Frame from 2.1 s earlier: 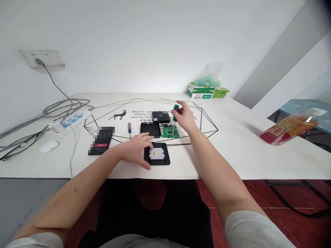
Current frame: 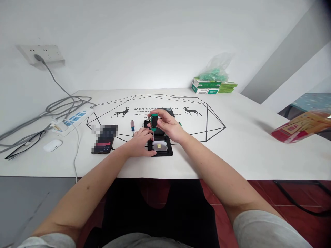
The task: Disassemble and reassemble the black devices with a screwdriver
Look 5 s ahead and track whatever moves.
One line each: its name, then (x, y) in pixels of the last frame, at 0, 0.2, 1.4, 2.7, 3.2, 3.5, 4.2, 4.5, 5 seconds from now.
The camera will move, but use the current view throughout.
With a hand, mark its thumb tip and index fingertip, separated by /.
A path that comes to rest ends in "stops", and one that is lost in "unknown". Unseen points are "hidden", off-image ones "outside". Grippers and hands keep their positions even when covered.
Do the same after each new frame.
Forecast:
green and black screwdriver: (154, 126) (154, 125) (157, 124) (157, 124) (157, 122) (157, 122) (157, 122) (157, 122) (164, 116)
left hand: (155, 153)/(152, 144) (155, 154)/(153, 144) (154, 153)/(152, 145) (151, 141)/(152, 143) (151, 141)/(153, 143) (152, 141)/(153, 144) (152, 141)/(153, 143) (152, 141)/(153, 143) (143, 129)/(144, 131)
right hand: (157, 120)/(150, 114) (159, 117)/(152, 115) (155, 121)/(161, 114) (163, 117)/(155, 112) (156, 120)/(156, 109) (153, 123)/(153, 109) (157, 121)/(154, 109) (155, 122)/(155, 109) (163, 113)/(168, 102)

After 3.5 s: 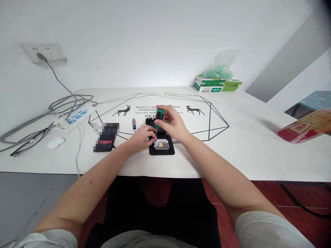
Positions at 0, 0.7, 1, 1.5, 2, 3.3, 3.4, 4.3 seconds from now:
green and black screwdriver: (159, 121) (159, 120) (159, 121) (165, 114) (163, 118) (157, 129) stops
left hand: (153, 139)/(155, 142) (153, 140)/(155, 141) (154, 139)/(155, 142) (144, 127)/(145, 129) (151, 135)/(152, 129) (156, 152)/(156, 142) stops
right hand: (155, 121)/(155, 107) (159, 120)/(156, 107) (157, 121)/(156, 107) (165, 111)/(170, 100) (162, 115)/(165, 104) (158, 123)/(156, 117) (159, 122)/(154, 117) (159, 121)/(156, 116)

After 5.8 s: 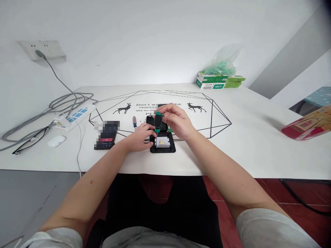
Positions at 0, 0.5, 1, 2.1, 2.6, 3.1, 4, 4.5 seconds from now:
green and black screwdriver: (158, 126) (159, 126) (159, 125) (157, 125) (167, 113) (172, 111) (168, 121) (168, 123)
left hand: (150, 143)/(155, 139) (152, 145)/(156, 139) (153, 147)/(157, 140) (154, 147)/(156, 147) (151, 133)/(151, 135) (144, 125)/(146, 124) (156, 149)/(153, 140) (157, 151)/(153, 140)
right hand: (161, 114)/(161, 114) (162, 114)/(157, 112) (156, 123)/(163, 112) (159, 118)/(154, 110) (166, 108)/(171, 95) (168, 108)/(170, 98) (161, 118)/(164, 113) (172, 111)/(167, 113)

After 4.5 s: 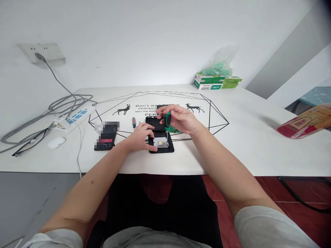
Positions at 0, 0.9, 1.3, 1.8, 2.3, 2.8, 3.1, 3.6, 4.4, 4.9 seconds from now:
right hand: (170, 112)/(165, 114) (170, 114)/(166, 112) (174, 114)/(172, 114) (170, 113)/(164, 112) (167, 118)/(171, 110) (170, 111)/(166, 110) (165, 116)/(171, 108) (169, 111)/(164, 105) (165, 113)/(165, 106) (164, 119)/(163, 108)

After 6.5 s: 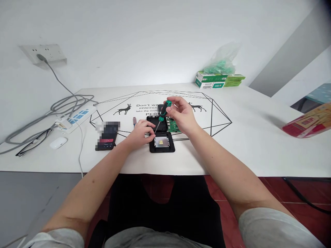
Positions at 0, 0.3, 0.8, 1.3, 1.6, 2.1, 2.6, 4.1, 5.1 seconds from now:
green and black screwdriver: (162, 116) (166, 114) (164, 117) (164, 113) (164, 113) (177, 108) hidden (194, 119) (194, 119)
green circuit board: (174, 126) (174, 126) (174, 126) (174, 126) (174, 126) (174, 126) (174, 126) (172, 125) (167, 113)
left hand: (154, 136)/(152, 139) (150, 132)/(149, 135) (150, 133)/(150, 135) (151, 131)/(150, 135) (151, 129)/(150, 132) (136, 123)/(139, 116) (153, 137)/(153, 131) (153, 142)/(152, 141) (147, 126)/(148, 123)
right hand: (165, 109)/(167, 101) (168, 105)/(171, 99) (163, 110)/(166, 103) (168, 104)/(171, 99) (169, 103)/(173, 98) (181, 99)/(185, 95) unknown

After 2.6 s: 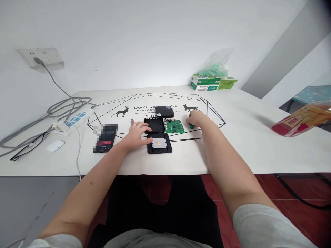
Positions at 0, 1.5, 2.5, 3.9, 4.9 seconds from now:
green circuit board: (174, 127) (169, 126) (164, 115) (150, 123) (155, 124)
left hand: (152, 139)/(151, 132) (152, 143)/(150, 142) (145, 127)/(146, 125) (152, 131)/(146, 132) (152, 132)/(148, 131)

